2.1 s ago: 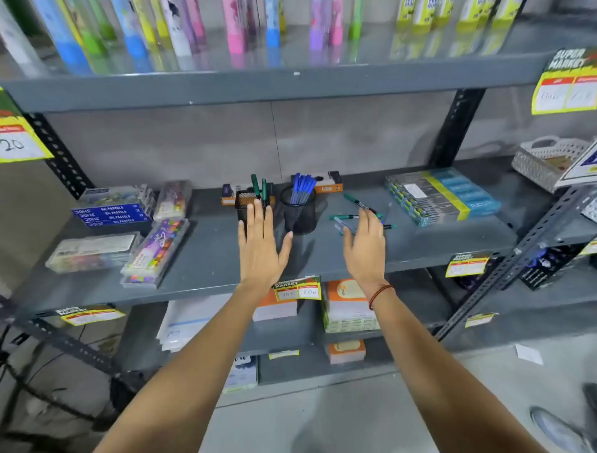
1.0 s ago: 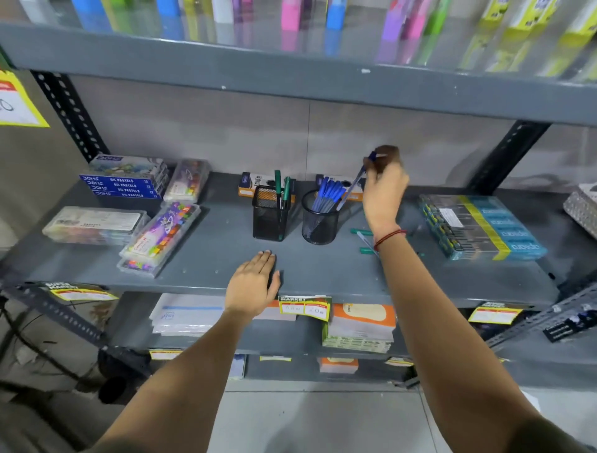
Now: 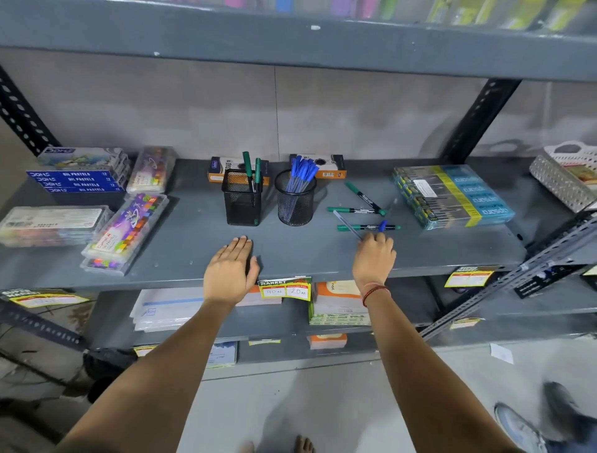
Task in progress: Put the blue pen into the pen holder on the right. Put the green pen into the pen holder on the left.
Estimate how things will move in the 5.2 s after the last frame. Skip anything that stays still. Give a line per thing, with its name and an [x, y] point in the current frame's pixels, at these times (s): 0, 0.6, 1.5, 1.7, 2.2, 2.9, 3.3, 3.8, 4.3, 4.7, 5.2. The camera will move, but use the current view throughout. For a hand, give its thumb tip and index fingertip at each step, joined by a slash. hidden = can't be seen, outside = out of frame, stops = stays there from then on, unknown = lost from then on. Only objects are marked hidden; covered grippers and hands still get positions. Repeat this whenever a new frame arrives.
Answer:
blue ballpoint pen: [350, 228] [309, 164] hidden hidden hidden hidden hidden hidden hidden hidden hidden
blue ballpoint pen: [387, 216] [387, 216] [390, 208] [373, 196] [320, 159] hidden hidden hidden hidden hidden hidden
green pen: [368, 227] [368, 227] [368, 227] [368, 227] [368, 227] [368, 227] [371, 228] [262, 114] [248, 148] hidden hidden
green pen: [354, 210] [354, 210] [354, 210] [354, 210] [354, 210] [354, 210] [354, 210] [354, 210] [354, 210] [354, 210] [340, 217]
right hand: [367, 247]/[367, 244] [322, 151]/[327, 145] [384, 227]/[386, 219] [390, 223]/[391, 215] [343, 136]/[346, 136] [338, 187]/[336, 184] [351, 230]/[342, 220] [290, 132]/[288, 124] [267, 166]/[266, 166] [328, 169]/[323, 165] [340, 222]/[333, 214]

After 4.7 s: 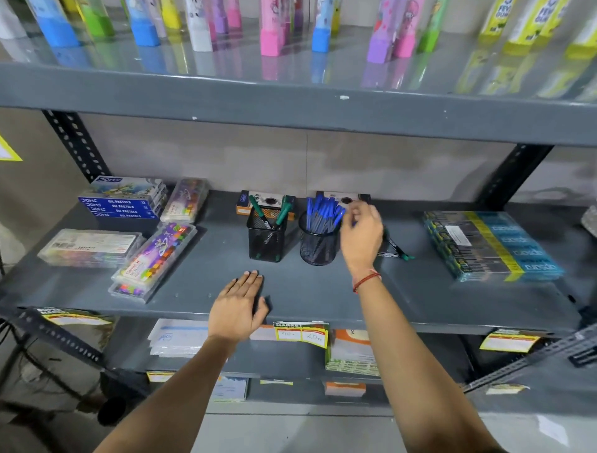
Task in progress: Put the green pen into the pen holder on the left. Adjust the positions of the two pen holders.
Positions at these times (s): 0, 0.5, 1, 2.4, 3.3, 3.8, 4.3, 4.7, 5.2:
green pen: [387, 255] [364, 263] [338, 228] hidden hidden hidden hidden hidden hidden
green pen: [396, 247] [396, 247] hidden [364, 247] [286, 190] [274, 213] hidden hidden hidden
square black mesh pen holder: [267, 237] [267, 237] [267, 237] [267, 237] [267, 237] [267, 237] [267, 237] [266, 232] [262, 260]
round black mesh pen holder: [319, 240] [319, 240] [319, 240] [319, 240] [319, 240] [319, 240] [319, 240] [317, 236] [323, 272]
left hand: [260, 298]/[257, 284] [260, 298]/[256, 284] [261, 298]/[256, 285] [260, 299]/[257, 285] [260, 299]/[257, 287] [261, 298]/[258, 285] [277, 251]/[238, 231] [287, 237]/[253, 225] [285, 265]/[246, 254]
right hand: [353, 212]/[348, 208] [363, 265]/[357, 256] [340, 204]/[343, 184] [365, 250]/[372, 250] [300, 172]/[309, 156] [283, 211]/[289, 196] [305, 246]/[351, 221] [303, 246]/[332, 229] [308, 276]/[342, 255]

